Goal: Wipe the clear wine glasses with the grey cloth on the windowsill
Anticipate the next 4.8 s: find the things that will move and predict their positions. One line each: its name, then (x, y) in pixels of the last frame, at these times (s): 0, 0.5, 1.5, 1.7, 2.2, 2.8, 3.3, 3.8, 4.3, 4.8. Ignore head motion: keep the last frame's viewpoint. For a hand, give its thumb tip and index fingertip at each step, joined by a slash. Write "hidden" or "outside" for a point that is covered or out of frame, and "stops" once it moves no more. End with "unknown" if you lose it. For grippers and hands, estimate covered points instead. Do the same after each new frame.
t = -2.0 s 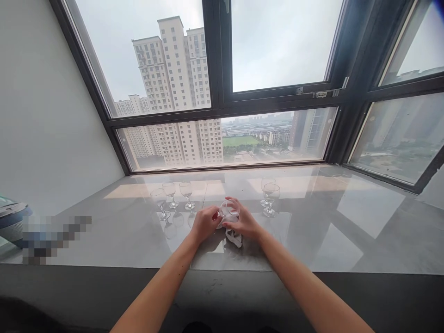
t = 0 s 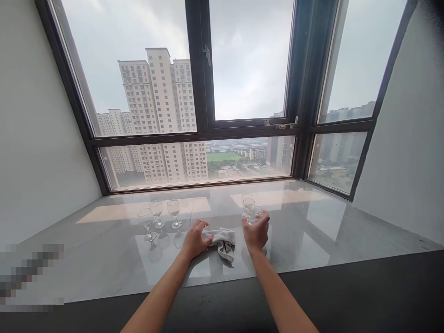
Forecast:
clear wine glass: (253, 218) (247, 219) (260, 222) (260, 219) (258, 220) (264, 226) (270, 218) (261, 219) (259, 218) (258, 221)
left hand: (210, 235)/(210, 227) (185, 223)/(186, 223) (188, 224)/(188, 224) (203, 224)/(200, 212) (249, 213)/(241, 203) (254, 210)/(246, 202) (227, 218)/(224, 209) (180, 219)/(179, 219) (181, 219)/(178, 218) (180, 220)/(180, 222)
right hand: (247, 216)/(263, 209) (230, 225)/(233, 215) (251, 223)/(252, 216) (251, 224)/(254, 213) (246, 223)/(250, 216) (260, 228)/(268, 214) (266, 224)/(275, 212) (256, 224)/(262, 216) (254, 226)/(263, 215) (231, 238)/(234, 223)

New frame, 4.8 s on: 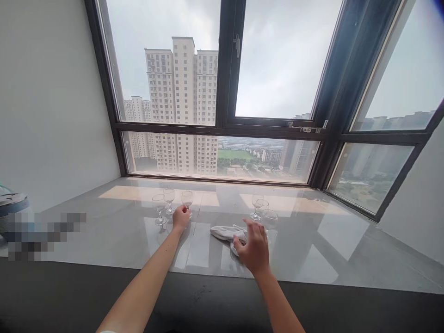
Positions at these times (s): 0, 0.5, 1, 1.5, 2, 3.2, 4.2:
grey cloth: (229, 236) (224, 205) (227, 203) (219, 210) (221, 210) (221, 206) (216, 222)
clear wine glass: (187, 201) (200, 201) (204, 206) (206, 210) (208, 211) (201, 200) (229, 201)
left hand: (189, 209)/(189, 211) (192, 209)/(196, 205) (195, 211)/(200, 206) (198, 214)/(203, 208) (201, 214)/(207, 210) (197, 207)/(198, 207) (209, 225)/(210, 221)
right hand: (239, 235)/(244, 221) (231, 216)/(233, 201) (231, 212)/(240, 196) (222, 216)/(223, 201) (225, 210)/(229, 200) (226, 211)/(228, 204) (222, 205)/(233, 197)

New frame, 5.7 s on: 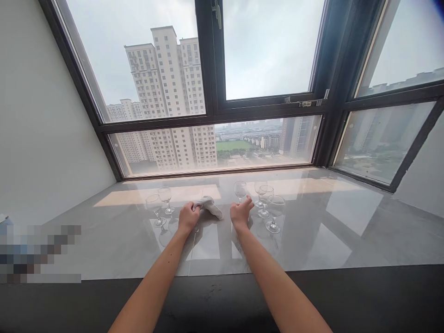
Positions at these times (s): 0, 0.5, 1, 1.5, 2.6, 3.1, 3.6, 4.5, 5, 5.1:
grey cloth: (208, 206) (209, 206) (211, 207) (213, 208) (214, 217) (211, 211) (215, 207) (210, 217) (214, 228) (217, 228)
clear wine glass: (154, 207) (154, 207) (154, 207) (154, 207) (154, 204) (170, 199) (207, 200) (189, 198) (183, 196) (185, 196)
left hand: (199, 205)/(196, 212) (199, 205)/(196, 212) (204, 209)/(202, 213) (204, 208)/(201, 213) (165, 206)/(148, 206) (176, 204)/(171, 199) (206, 209)/(204, 199) (202, 202)/(202, 203) (193, 199)/(193, 199) (194, 199)/(193, 198)
right hand: (236, 205)/(246, 196) (234, 206)/(241, 197) (231, 205)/(234, 195) (229, 211)/(231, 208) (226, 212)/(221, 199) (221, 213)/(218, 203) (217, 208)/(217, 197) (212, 214)/(212, 198) (211, 210)/(213, 198) (213, 207)/(220, 194)

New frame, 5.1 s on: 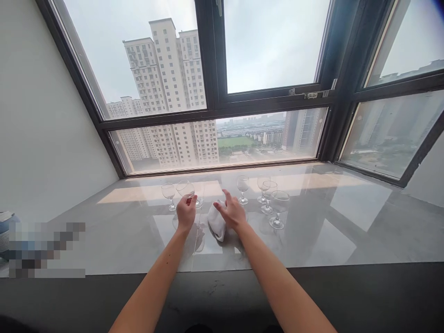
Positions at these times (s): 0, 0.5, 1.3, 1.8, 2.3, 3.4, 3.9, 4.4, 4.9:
grey cloth: (216, 223) (216, 223) (216, 223) (216, 223) (215, 213) (214, 210) (210, 211) (216, 219) (217, 218)
clear wine glass: (186, 192) (217, 200) (244, 193) (241, 201) stops
clear wine glass: (169, 195) (169, 195) (168, 193) (171, 194) (186, 193) (203, 192) (195, 194) (218, 200) (226, 192)
left hand: (195, 195)/(195, 195) (213, 209)/(214, 205) (182, 202)/(178, 198) (183, 204)/(182, 202) (190, 204)/(194, 205) (208, 204)/(204, 192) (200, 199)/(193, 190) (215, 212)/(217, 199) (223, 223)/(224, 211)
right hand: (215, 203)/(222, 190) (212, 207)/(221, 186) (240, 195)/(254, 186) (230, 202)/(234, 189) (223, 222)/(215, 208) (218, 212)/(216, 198) (212, 210)/(214, 197) (211, 206)/(223, 188) (220, 199)/(234, 186)

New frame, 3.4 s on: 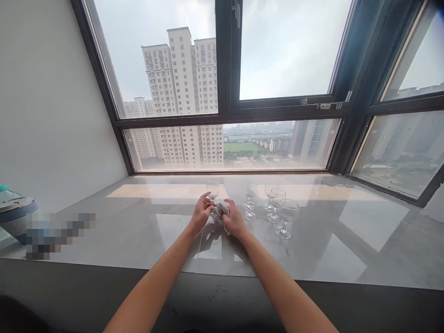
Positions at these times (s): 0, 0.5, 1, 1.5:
grey cloth: (221, 213) (217, 214) (222, 222) (223, 221)
clear wine glass: (212, 193) (203, 195) (227, 203) (237, 195)
left hand: (215, 207)/(211, 194) (207, 201)/(201, 191) (221, 214)/(224, 202) (229, 227)/(230, 215)
right hand: (224, 215)/(223, 201) (219, 213)/(221, 199) (218, 209)/(231, 192) (227, 202)/(242, 190)

